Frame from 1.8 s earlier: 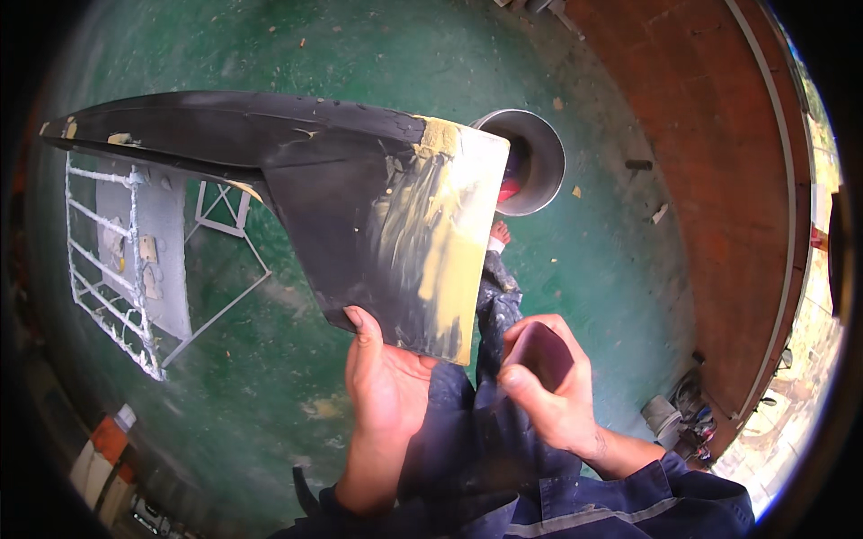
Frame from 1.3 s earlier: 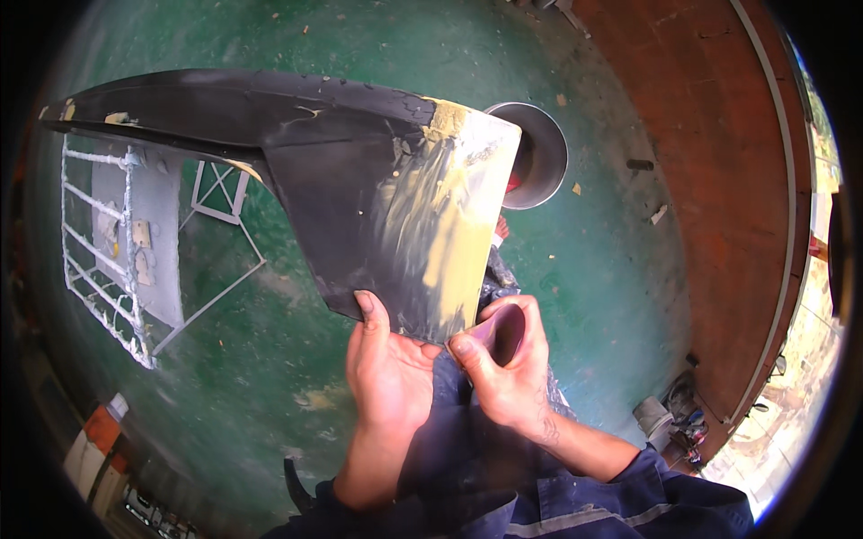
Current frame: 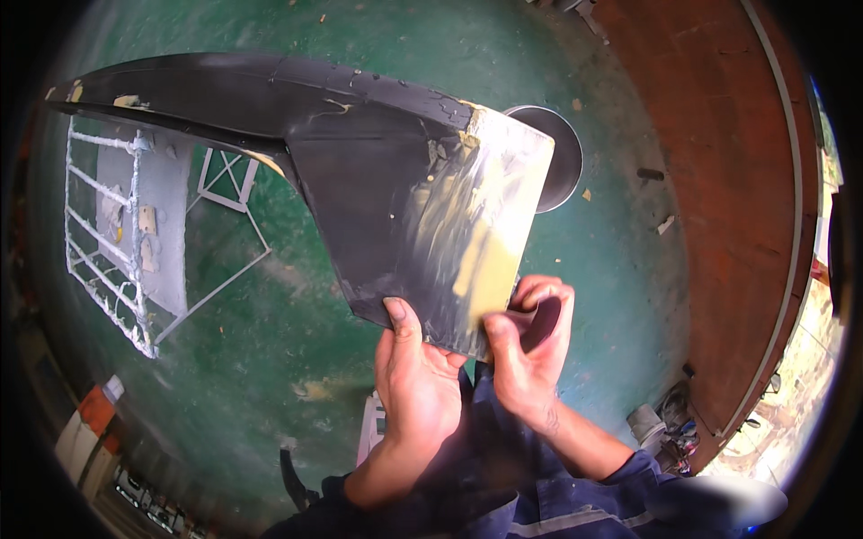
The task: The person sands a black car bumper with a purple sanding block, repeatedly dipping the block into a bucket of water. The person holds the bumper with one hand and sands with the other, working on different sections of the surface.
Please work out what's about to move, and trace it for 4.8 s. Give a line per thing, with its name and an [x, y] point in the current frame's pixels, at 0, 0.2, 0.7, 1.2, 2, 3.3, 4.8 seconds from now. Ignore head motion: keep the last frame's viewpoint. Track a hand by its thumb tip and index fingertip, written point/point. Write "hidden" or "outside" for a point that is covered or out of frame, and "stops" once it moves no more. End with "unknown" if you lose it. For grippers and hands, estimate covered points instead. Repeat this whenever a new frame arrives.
black car bumper: [328, 141] [331, 141] [329, 140] [330, 147] [325, 151] [333, 151] [325, 160]
purple sanding block: [534, 323] [536, 326] [518, 390] [497, 332] [512, 287] [535, 290] [488, 322]
left hand: [376, 305]/[427, 291] [374, 302]/[426, 286] [366, 307]/[422, 286] [358, 309]/[429, 282] [359, 318]/[408, 284] [383, 316]/[414, 281] [362, 327]/[413, 294]
right hand: [480, 330]/[524, 313] [478, 328]/[525, 309] [480, 383]/[519, 365] [456, 383]/[440, 291] [439, 324]/[465, 227] [475, 297]/[518, 215] [414, 380]/[409, 286]

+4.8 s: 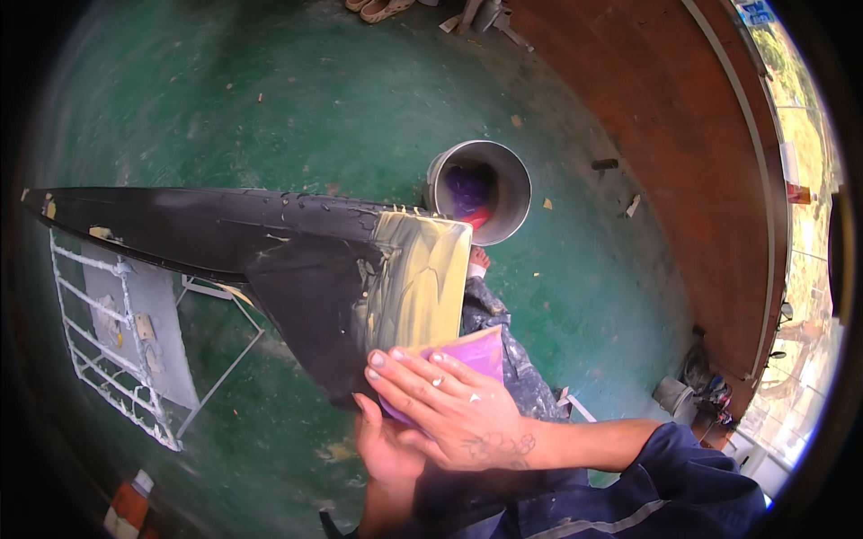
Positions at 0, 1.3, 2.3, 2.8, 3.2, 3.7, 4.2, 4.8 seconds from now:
black car bumper: [283, 265] [248, 271] [227, 247] [212, 219] [235, 210] [206, 194] [226, 157] [235, 151]
purple sanding block: [448, 375] [503, 200] [435, 178] [255, 229] [136, 218] [100, 227] [94, 231] [152, 191]
left hand: [350, 397]/[386, 361] [360, 418]/[365, 414] [402, 420]/[392, 389] [430, 345]/[435, 347] [454, 355]/[449, 378] [471, 344]/[471, 325] [511, 305]/[510, 283] [535, 314]/[532, 283]
right hand: [399, 433]/[373, 362] [493, 180]/[485, 178] [468, 214]/[415, 196] [304, 262]/[242, 269] [179, 212]/[141, 256] [131, 234]/[105, 249] [119, 244]/[94, 251] [170, 183]/[146, 228]

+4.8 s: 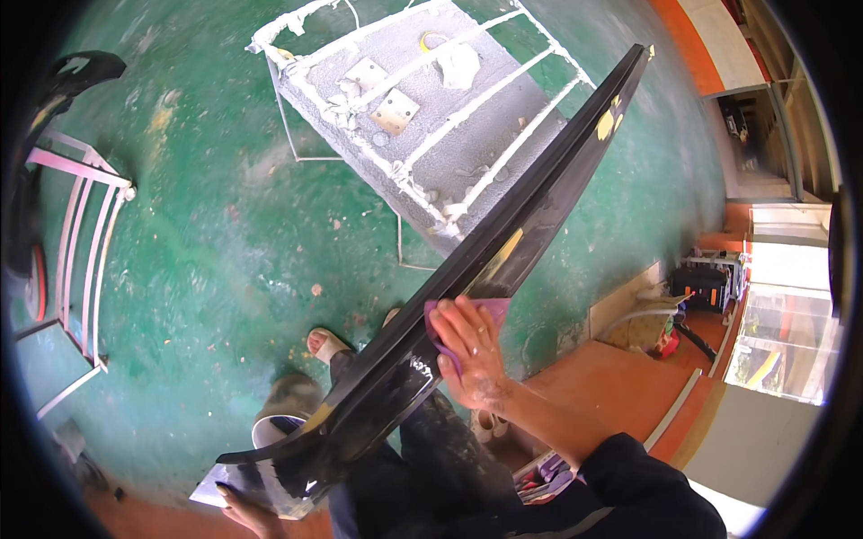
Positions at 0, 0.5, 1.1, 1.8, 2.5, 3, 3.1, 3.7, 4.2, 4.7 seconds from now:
black car bumper: [442, 313] [436, 309] [418, 300] [415, 299] [424, 299] [426, 300] [419, 300] [426, 296] stops
purple sanding block: [465, 330] [489, 286] [468, 337] [474, 318] [507, 273] [533, 259] [495, 302] [518, 255] [503, 272] [532, 238]
left hand: [216, 489]/[232, 484] [211, 486]/[231, 476] [203, 486]/[216, 475] [199, 492]/[218, 479] [207, 499]/[221, 495] [210, 507]/[205, 497] [215, 499]/[210, 490] [210, 505]/[202, 496] stops
right hand: [455, 340]/[447, 298] [475, 325]/[455, 291] [453, 354]/[441, 317] [462, 345]/[449, 305] [493, 303]/[477, 266] [491, 298]/[491, 248] [475, 322]/[483, 269] [470, 279]/[494, 234] [471, 289]/[494, 241] [495, 277]/[499, 233]

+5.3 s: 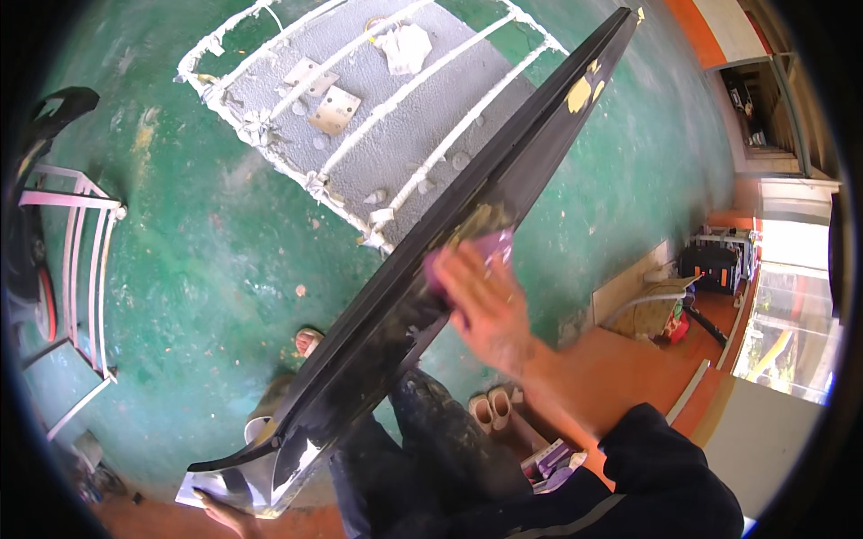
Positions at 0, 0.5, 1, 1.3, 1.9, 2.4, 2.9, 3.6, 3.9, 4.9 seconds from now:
black car bumper: [402, 290] [408, 291] [412, 307] [402, 346] [348, 409] [330, 410] [322, 418] [318, 422] stops
purple sanding block: [469, 265] [502, 247] [438, 316] [484, 241] [293, 400] [294, 389] [291, 386] [302, 374] [288, 394] [296, 391]
left hand: [201, 494]/[208, 478] [193, 485]/[205, 472] [195, 484]/[206, 470] [214, 487]/[223, 477] [226, 495]/[233, 482] [220, 486]/[231, 477] stops
right hand: [455, 313]/[448, 263] [468, 288]/[468, 236] [416, 355]/[401, 309] [462, 288]/[459, 241] [299, 454]/[267, 413] [298, 443]/[270, 396] [301, 436]/[271, 394] [339, 409]/[292, 400] [328, 424]/[285, 417] [340, 423]/[292, 422]

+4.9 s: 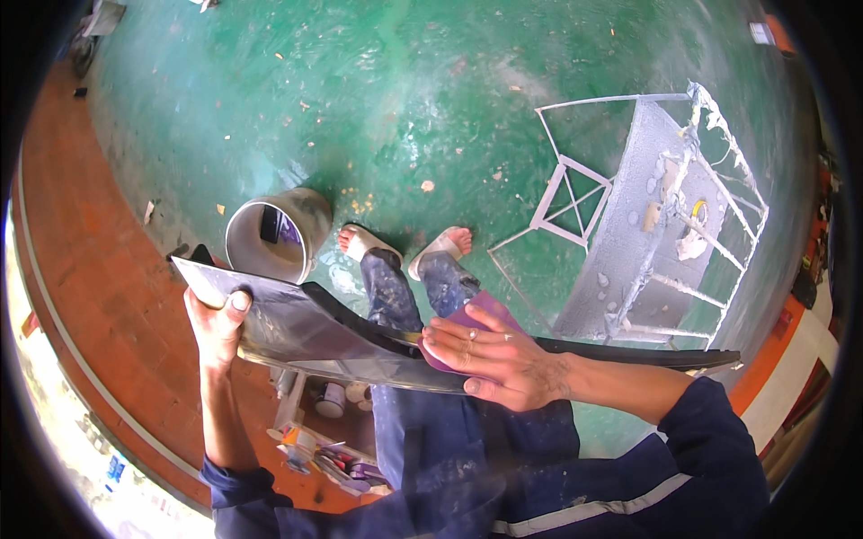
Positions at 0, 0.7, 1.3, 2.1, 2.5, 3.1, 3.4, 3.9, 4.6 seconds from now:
black car bumper: [438, 364] [426, 361] [376, 366] [376, 371] [376, 369] [379, 362] [380, 361] [381, 364] [387, 361]
purple sanding block: [472, 333] [494, 332] [517, 326] [488, 347] [481, 330] [456, 331] [460, 335] [457, 337] [467, 342]
left hand: [242, 296]/[230, 268] [260, 277]/[252, 264] [277, 262]/[273, 249] [274, 258]/[269, 247] [277, 257]/[271, 249] [271, 258]/[265, 255] stops
right hand: [474, 389]/[436, 346] [481, 385]/[452, 350] [498, 358]/[469, 333] [501, 328]/[489, 322] [461, 332]/[476, 308] [435, 323]/[449, 322] [441, 326]/[450, 327] [438, 326]/[443, 324] [452, 333]/[456, 329]

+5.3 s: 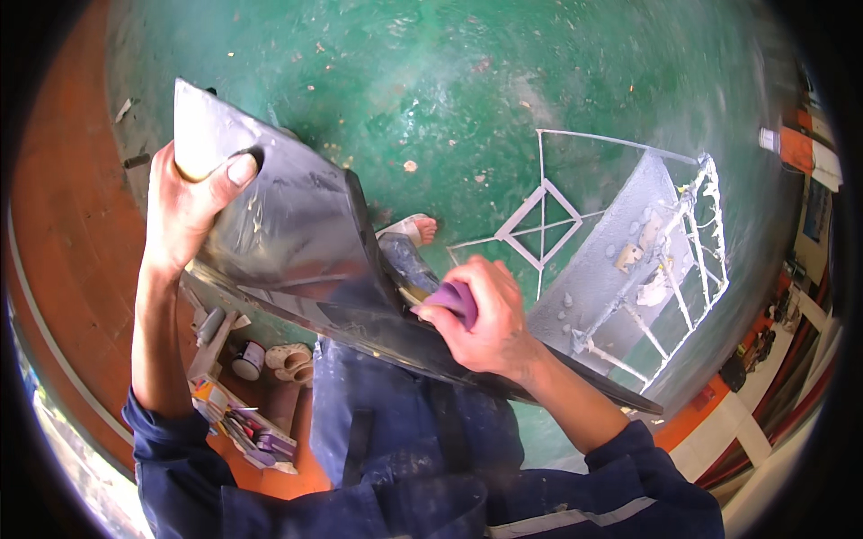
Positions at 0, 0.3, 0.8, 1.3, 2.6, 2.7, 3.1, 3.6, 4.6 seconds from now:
black car bumper: [398, 330] [396, 327] [397, 333] [383, 343] [387, 342] [394, 339] [385, 345] [386, 347] [405, 345]
purple sanding block: [449, 302] [448, 304] [452, 273] [483, 338] [507, 335] [479, 336] [522, 349] [472, 326] [460, 321]
left hand: [253, 164]/[239, 150] [243, 165]/[234, 154] [204, 176]/[205, 145] [166, 190]/[163, 156] [168, 204]/[182, 129] [169, 184]/[186, 107] [149, 142]/[184, 119] [146, 126]/[174, 131] [156, 135]/[180, 145]
right hand: [425, 307]/[450, 288] [424, 310]/[450, 289] [430, 285]/[461, 250] [460, 373]/[458, 310] [478, 360]/[481, 289] [435, 369]/[425, 296] [479, 370]/[473, 314] [433, 366]/[431, 305] [413, 371]/[411, 293]

